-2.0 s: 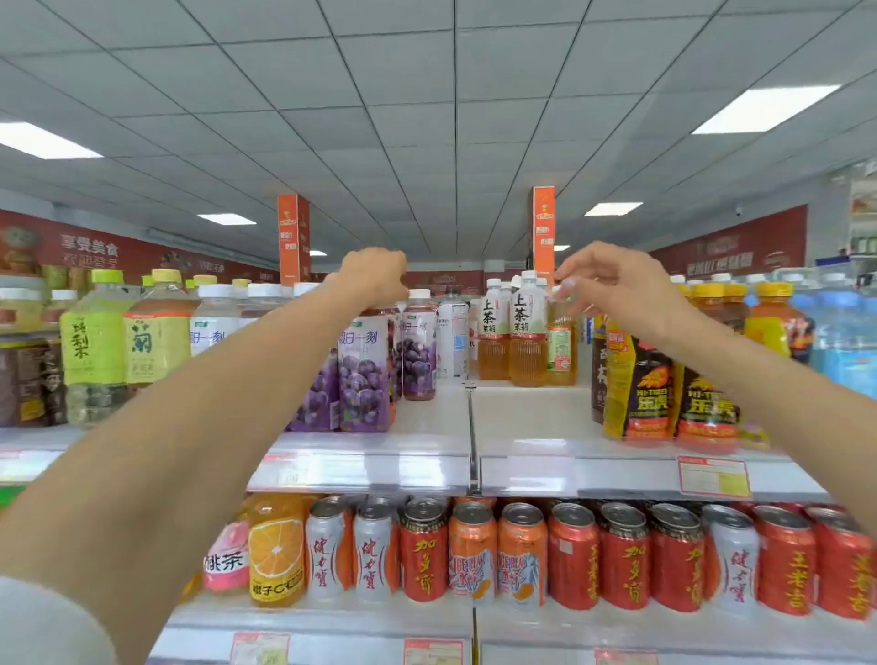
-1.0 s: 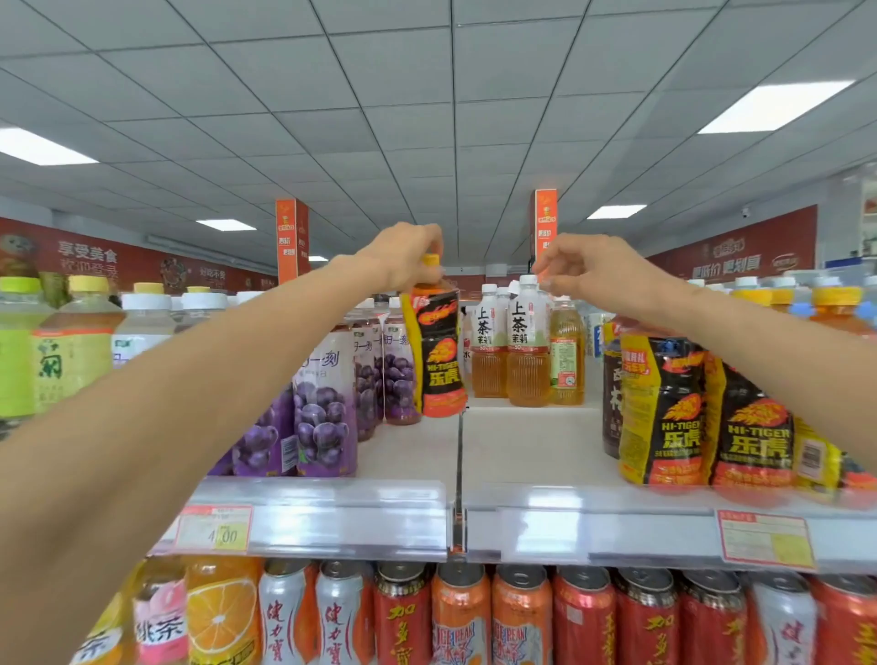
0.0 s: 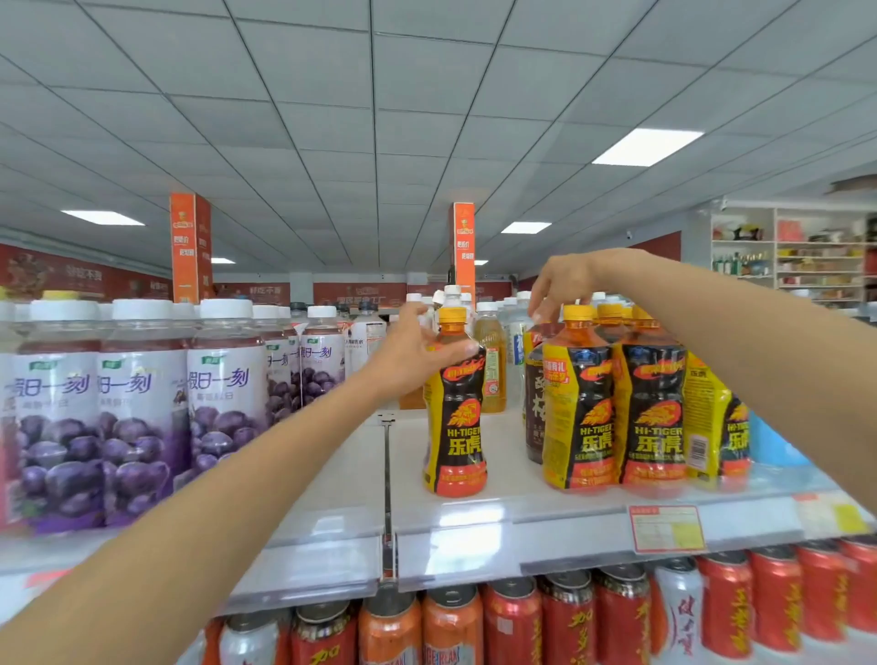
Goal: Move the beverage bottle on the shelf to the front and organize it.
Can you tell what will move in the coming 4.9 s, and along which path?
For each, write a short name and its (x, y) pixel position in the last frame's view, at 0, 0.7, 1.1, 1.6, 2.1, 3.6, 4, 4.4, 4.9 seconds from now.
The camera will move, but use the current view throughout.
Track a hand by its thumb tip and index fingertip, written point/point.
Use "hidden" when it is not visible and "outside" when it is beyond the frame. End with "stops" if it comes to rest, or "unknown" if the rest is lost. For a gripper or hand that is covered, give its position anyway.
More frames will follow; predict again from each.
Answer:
yellow and black Hi-Tiger bottle: (455, 407) (417, 400) (406, 395) (400, 369) (417, 370) (537, 404) (537, 404) hidden hidden
brown plum drink bottle with red cap: (536, 388) (515, 392) (467, 414) (463, 414) (461, 417) (394, 363) (303, 539) outside hidden
left hand: (477, 344)/(435, 305) (438, 416)/(407, 395) (428, 411)/(401, 394) (486, 418)/(440, 395) (484, 437)/(436, 399) (440, 373)/(381, 353) (374, 572)/(299, 526) outside unknown
right hand: (530, 324)/(529, 317) (503, 333)/(501, 331) (456, 336)/(448, 337) (403, 323)/(389, 315) (426, 324)/(420, 321) (446, 279)/(439, 274) (398, 444)/(389, 419) outside unknown

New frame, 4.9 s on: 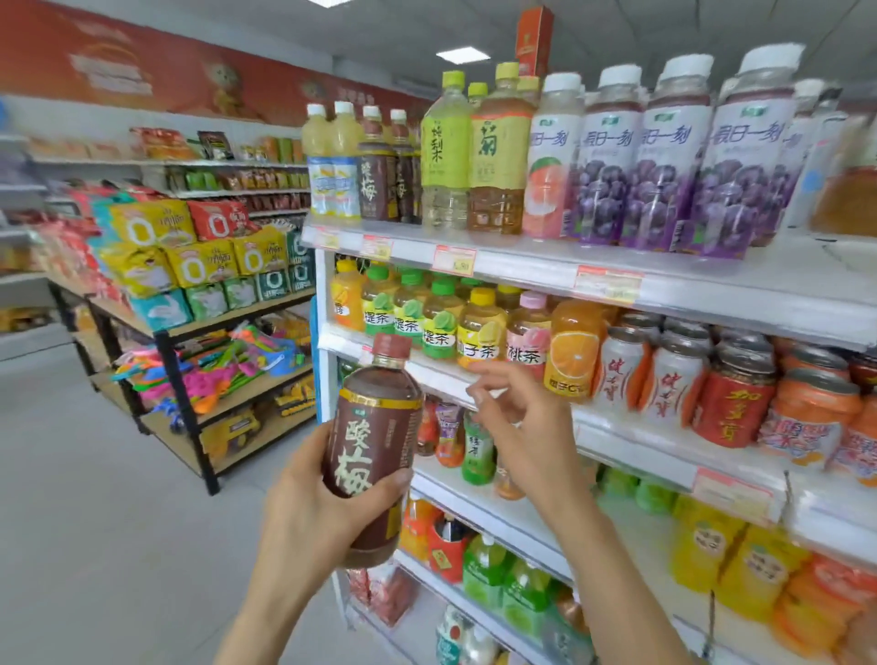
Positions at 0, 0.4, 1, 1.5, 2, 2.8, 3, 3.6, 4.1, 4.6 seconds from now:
brown plum drink bottle with red cap: (373, 452) (271, 422) (310, 276) (354, 176) (351, 146) (384, 152) (390, 158) (402, 178) (396, 178) (396, 183)
left hand: (409, 484)/(372, 436) (284, 440)/(264, 406) (322, 291)/(306, 271) (372, 194)/(361, 176) (379, 170)/(374, 144) (345, 199)/(341, 185) (354, 204)/(351, 186) (370, 214)/(363, 185) (372, 217)/(363, 186) (364, 225)/(359, 201)
right hand: (474, 390)/(464, 369) (360, 372)/(352, 354) (346, 261)/(337, 247) (372, 134)/(374, 110) (344, 99)/(359, 98) (370, 93)/(406, 96) (378, 110)/(412, 114) (395, 132)/(420, 129) (391, 135)/(407, 129) (368, 134)/(372, 122)

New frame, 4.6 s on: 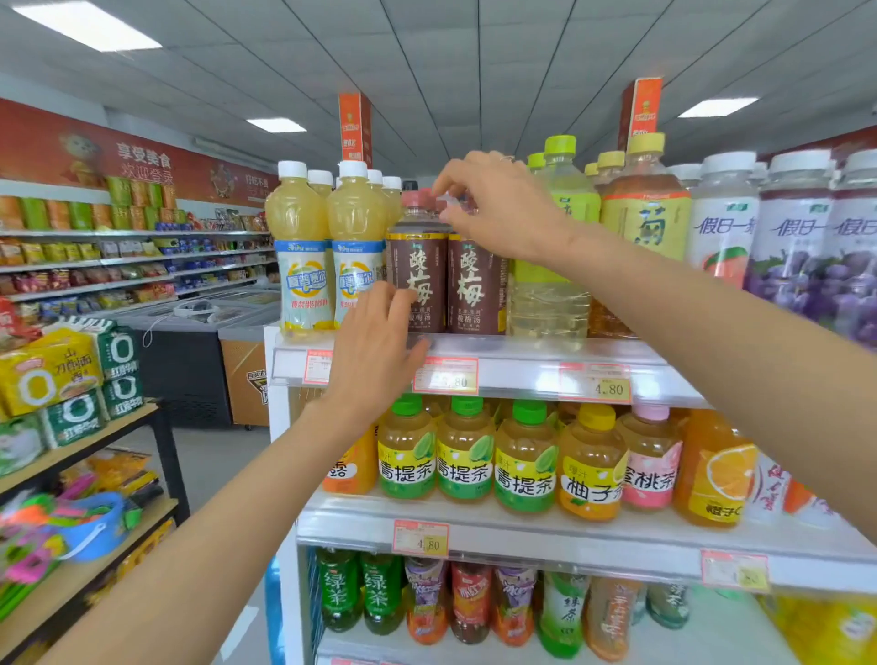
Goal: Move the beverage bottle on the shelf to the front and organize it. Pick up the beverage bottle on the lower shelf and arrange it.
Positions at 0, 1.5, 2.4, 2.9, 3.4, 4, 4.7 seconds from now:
iced tea bottle with purple cap: (426, 596) (426, 596) (435, 592) (456, 650) outside outside outside
left hand: (422, 342)/(406, 306) outside (456, 594)/(419, 532) outside/(454, 601) outside outside (544, 573)/(514, 551)
right hand: (443, 209)/(437, 191) outside outside outside/(508, 654) outside outside outside

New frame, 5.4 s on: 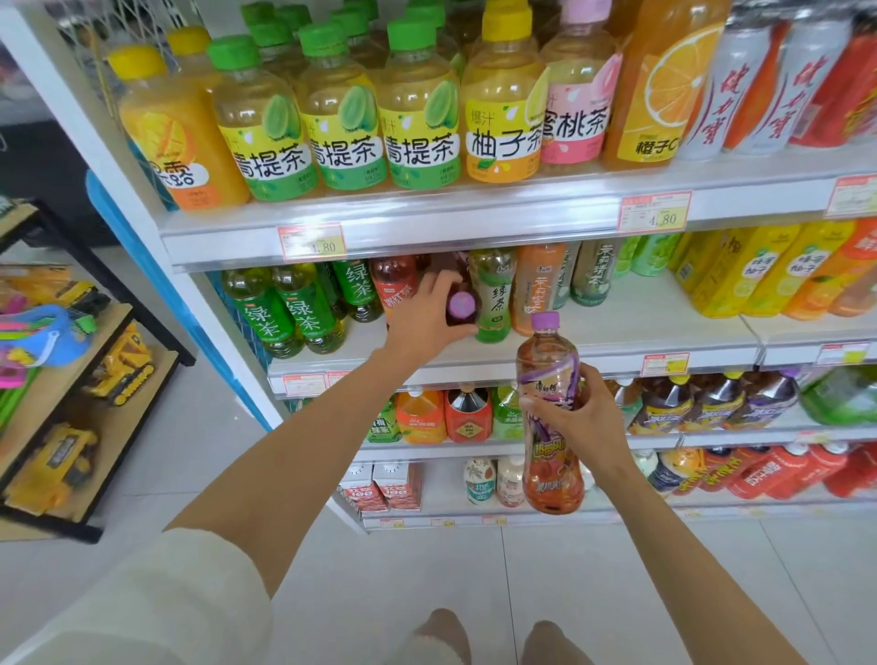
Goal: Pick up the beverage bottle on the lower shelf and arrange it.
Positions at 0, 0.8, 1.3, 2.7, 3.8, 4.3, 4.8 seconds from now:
iced tea bottle with purple cap: (550, 414) (546, 415) (553, 415) (570, 437) (540, 578) (715, 655) outside
left hand: (476, 326)/(454, 283) (467, 285)/(426, 255) (453, 261)/(421, 256) (585, 457)/(529, 406) (561, 609)/(510, 526) outside/(657, 568) outside
right hand: (521, 397)/(553, 369) (519, 398)/(550, 367) (529, 400)/(557, 370) (535, 429)/(556, 382) (671, 605)/(660, 584) (846, 663)/(846, 643) outside

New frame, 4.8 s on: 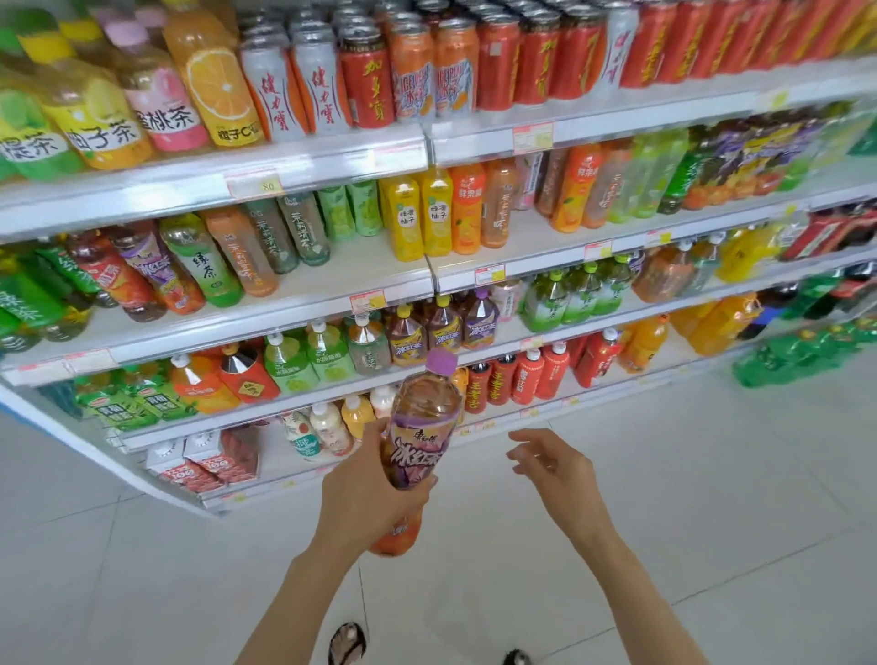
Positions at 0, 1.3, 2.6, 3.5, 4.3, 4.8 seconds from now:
iced tea bottle with purple cap: (417, 452) (559, 294) (625, 235) (674, 221) (653, 231) (638, 235)
left hand: (439, 471)/(398, 413) (581, 303)/(538, 270) (621, 247)/(584, 231) (618, 205)/(598, 204) (521, 225)/(476, 221) (565, 232)/(560, 230)
right hand: (518, 452)/(508, 439) (606, 286)/(604, 274) (619, 220)/(629, 187) (667, 203)/(681, 177) (643, 220)/(656, 188) (631, 222)/(646, 189)

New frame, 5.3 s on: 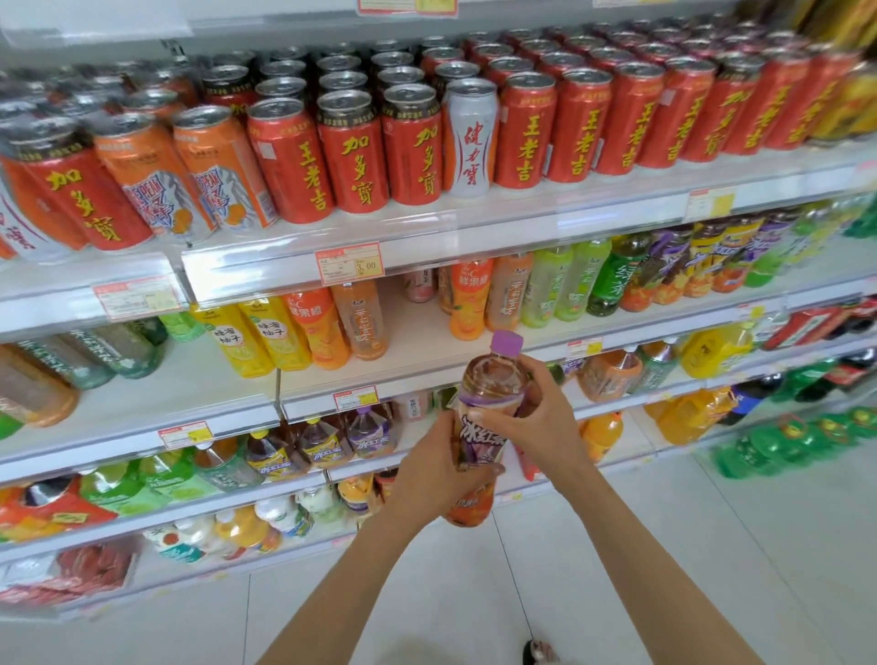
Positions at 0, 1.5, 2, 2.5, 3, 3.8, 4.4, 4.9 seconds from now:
iced tea bottle with purple cap: (484, 429) (541, 388) (494, 397) (500, 407) (489, 408) (367, 488) (312, 510) (363, 496)
orange juice bottle with white cap: (470, 298) (437, 322) (365, 365) (317, 350) (321, 359) (268, 558) (204, 592) (247, 557)
left hand: (502, 464)/(471, 418) (460, 330)/(426, 313) (397, 371)/(356, 353) (347, 361)/(296, 351) (352, 373)/(303, 368) (304, 553)/(253, 535) (241, 569)/(184, 558) (285, 541)/(231, 527)
right hand: (468, 417)/(498, 359) (533, 376)/(561, 327) (486, 377)/(517, 330) (496, 390)/(525, 342) (482, 389)/(514, 341) (344, 478)/(361, 416) (285, 514)/(302, 430) (335, 491)/(355, 417)

